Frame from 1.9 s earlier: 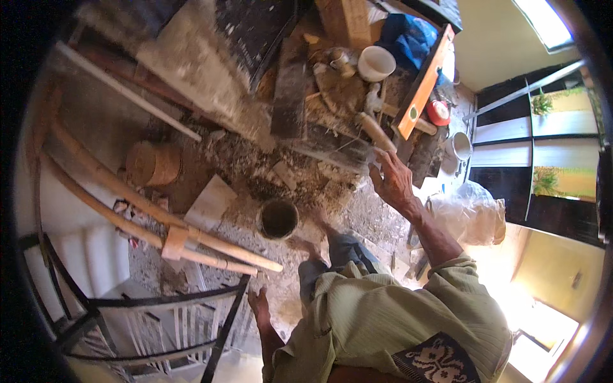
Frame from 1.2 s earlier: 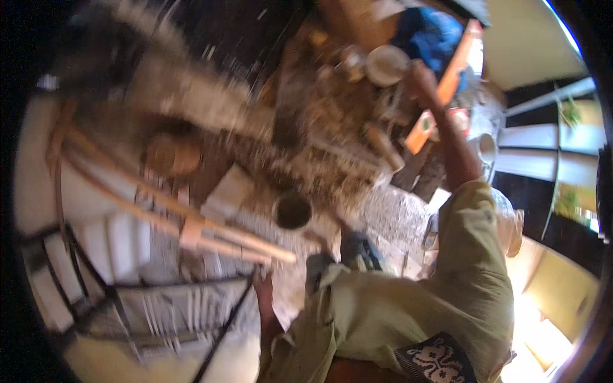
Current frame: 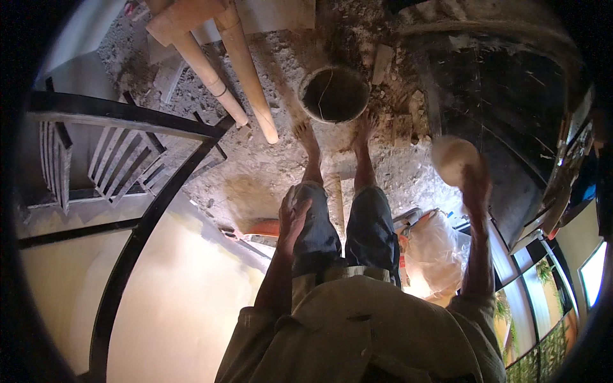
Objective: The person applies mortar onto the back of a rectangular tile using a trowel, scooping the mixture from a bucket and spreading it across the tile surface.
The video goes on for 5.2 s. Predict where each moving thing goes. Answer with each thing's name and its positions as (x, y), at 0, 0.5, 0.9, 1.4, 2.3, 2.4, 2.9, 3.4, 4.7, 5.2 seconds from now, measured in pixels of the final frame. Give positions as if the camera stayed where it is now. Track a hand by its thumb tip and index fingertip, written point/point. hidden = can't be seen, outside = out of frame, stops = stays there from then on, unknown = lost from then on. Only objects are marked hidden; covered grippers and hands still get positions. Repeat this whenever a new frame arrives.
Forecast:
white plastic water scoop: (455, 161) (363, 118) (363, 119) (359, 119) (379, 135) (421, 152) (598, 203) (592, 178) (589, 179) (579, 150)
long black tile with terracotta back: (580, 104) (580, 104) (580, 104) (580, 104) (580, 104) (580, 104) (580, 104) (580, 104) (585, 104) (591, 112)
left hand: (310, 200)/(294, 185) (274, 217)/(263, 208) (275, 217)/(265, 210) (273, 213)/(263, 206) (258, 210)/(248, 198) (256, 202)/(246, 189) (270, 149)/(259, 126) (562, 122)/(532, 69) (563, 103)/(532, 66) (566, 104)/(550, 65)
right hand: (466, 167)/(472, 156) (384, 125)/(391, 112) (382, 126)/(390, 117) (377, 126)/(385, 118) (393, 141)/(395, 133) (432, 155)/(439, 140) (583, 201)/(580, 198) (583, 176)/(575, 177) (577, 183)/(575, 190) (573, 155)/(571, 161)

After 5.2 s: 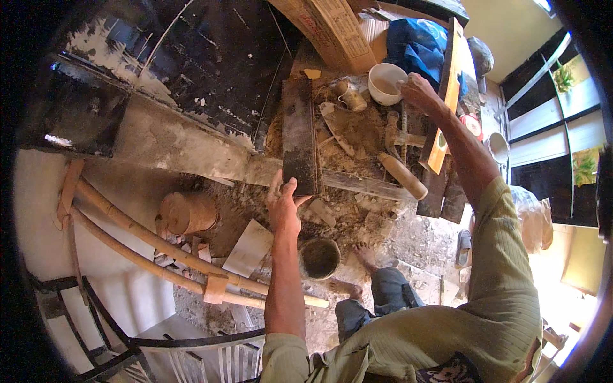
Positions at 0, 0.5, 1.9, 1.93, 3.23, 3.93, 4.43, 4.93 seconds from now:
long black tile with terracotta back: (299, 137) (300, 134) (273, 286) (273, 288) (286, 344) (287, 333) (314, 301) (310, 281)
trowel with wooden handle: (359, 139) (359, 139) (359, 139) (359, 139) (359, 139) (351, 154) (333, 258) (318, 252)
left hand: (295, 179)/(282, 170) (288, 177)/(283, 176) (278, 303)/(285, 290) (277, 302)/(283, 289) (277, 335)/(276, 327) (278, 327)/(282, 321) (314, 302)/(314, 296) (311, 281)/(310, 277)
right hand: (394, 93)/(404, 91) (330, 154)/(346, 136) (309, 263)/(299, 259) (309, 266)/(298, 262) (395, 171)/(400, 151) (403, 183)/(402, 167) (359, 262)/(362, 254) (332, 254)/(326, 250)

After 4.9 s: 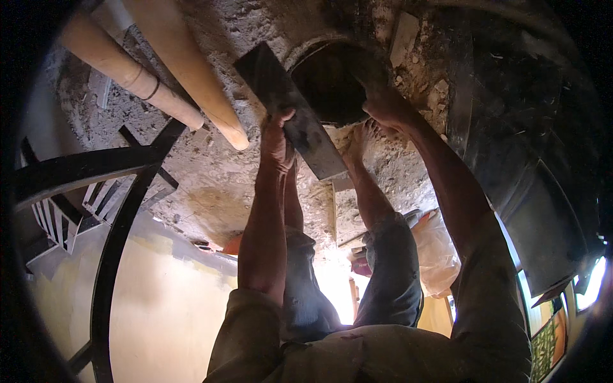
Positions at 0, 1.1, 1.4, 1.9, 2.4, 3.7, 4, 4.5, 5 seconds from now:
long black tile with terracotta back: (290, 112) (291, 163) (292, 162) (293, 156) (290, 154) (285, 152) (281, 154) stops
trowel with wooden handle: (369, 79) (359, 88) (343, 92) (352, 77) (347, 71) (346, 84) (352, 90) (343, 84) (360, 86)
left hand: (290, 112)/(291, 99) (283, 165)/(293, 152) (288, 164)/(295, 152) (290, 160)/(293, 147) (287, 158)/(291, 144) (274, 152)/(289, 141) (270, 154)/(283, 141) stops
right hand: (366, 104)/(367, 87) (358, 116)/(359, 112) (351, 107)/(354, 113) (372, 108)/(364, 92) (369, 111)/(360, 85) (361, 122)/(363, 115) (363, 136)/(363, 103) (342, 113)/(343, 108) (370, 124)/(372, 113)

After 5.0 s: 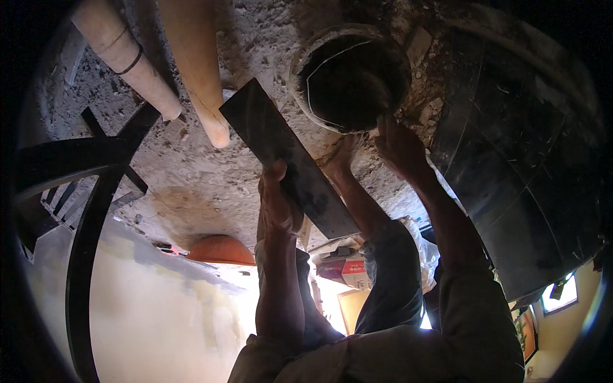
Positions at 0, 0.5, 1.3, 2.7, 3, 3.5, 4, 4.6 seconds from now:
long black tile with terracotta back: (287, 161) (292, 159) (294, 169) (295, 176) (292, 179) (291, 170) (293, 163) (296, 160)
trowel with wooden handle: (377, 96) (378, 82) (387, 89) (365, 105) (356, 97) (375, 91) (377, 98) (389, 100)
left hand: (278, 163)/(290, 145) (278, 163)/(293, 145) (292, 166)/(280, 144) (299, 164)/(265, 136) (292, 165)/(271, 133) (268, 166)/(301, 137) (267, 160)/(299, 133) (278, 171)/(306, 139)
right hand: (378, 137)/(382, 125) (388, 119)/(381, 103) (397, 138)/(394, 109) (371, 159)/(380, 128) (362, 143)/(366, 122) (372, 139)/(376, 137) (372, 139)/(374, 130) (376, 134)/(380, 131)

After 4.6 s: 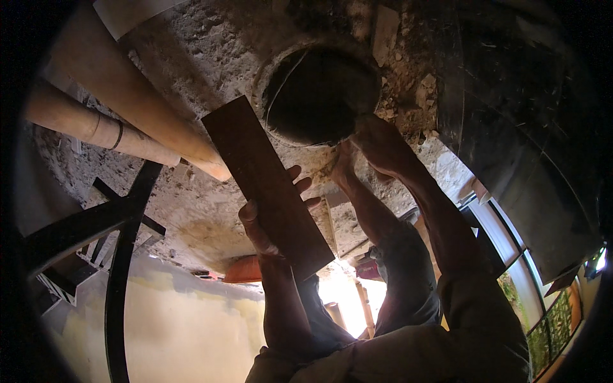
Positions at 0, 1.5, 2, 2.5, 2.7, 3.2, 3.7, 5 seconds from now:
long black tile with terracotta back: (268, 189) (282, 184) outside hidden hidden hidden hidden (500, 337)
trowel with wooden handle: (360, 98) (380, 124) (567, 198) (552, 309) (544, 335) (545, 344) hidden (456, 197)
left hand: (248, 204)/(279, 164) (264, 195)/(276, 173) outside/(460, 375) unknown
right hand: (354, 138)/(361, 133) (410, 205)/(400, 174) (499, 298)/(536, 273) (489, 334)/(534, 340) (490, 347)/(536, 350) (506, 358)/(531, 364) unknown

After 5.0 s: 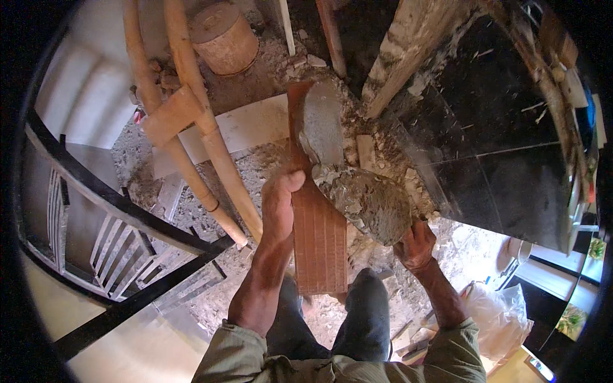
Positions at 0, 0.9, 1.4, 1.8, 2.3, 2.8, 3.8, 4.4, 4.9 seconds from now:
long black tile with terracotta back: (318, 190) (277, 203) (270, 204) (274, 199) (291, 196) (300, 199) (305, 201) (296, 204) (306, 198)
trowel with wooden handle: (372, 206) (336, 205) (320, 202) (327, 199) (340, 182) (340, 202) (350, 203) (372, 196) (352, 219)
left hand: (295, 174)/(306, 163) (260, 195)/(271, 189) (254, 200)/(263, 194) (259, 192)/(268, 187) (275, 186)/(284, 184) (278, 185)/(287, 182) (287, 188)/(297, 186) (280, 191)/(292, 183) (290, 184)/(297, 183)
right hand: (396, 238)/(402, 220) (344, 210)/(349, 213) (327, 206)/(333, 212) (349, 217)/(348, 221) (355, 233)/(358, 212) (353, 230)/(354, 222) (374, 217)/(372, 206) (384, 219)/(386, 209) (370, 233)/(368, 221)

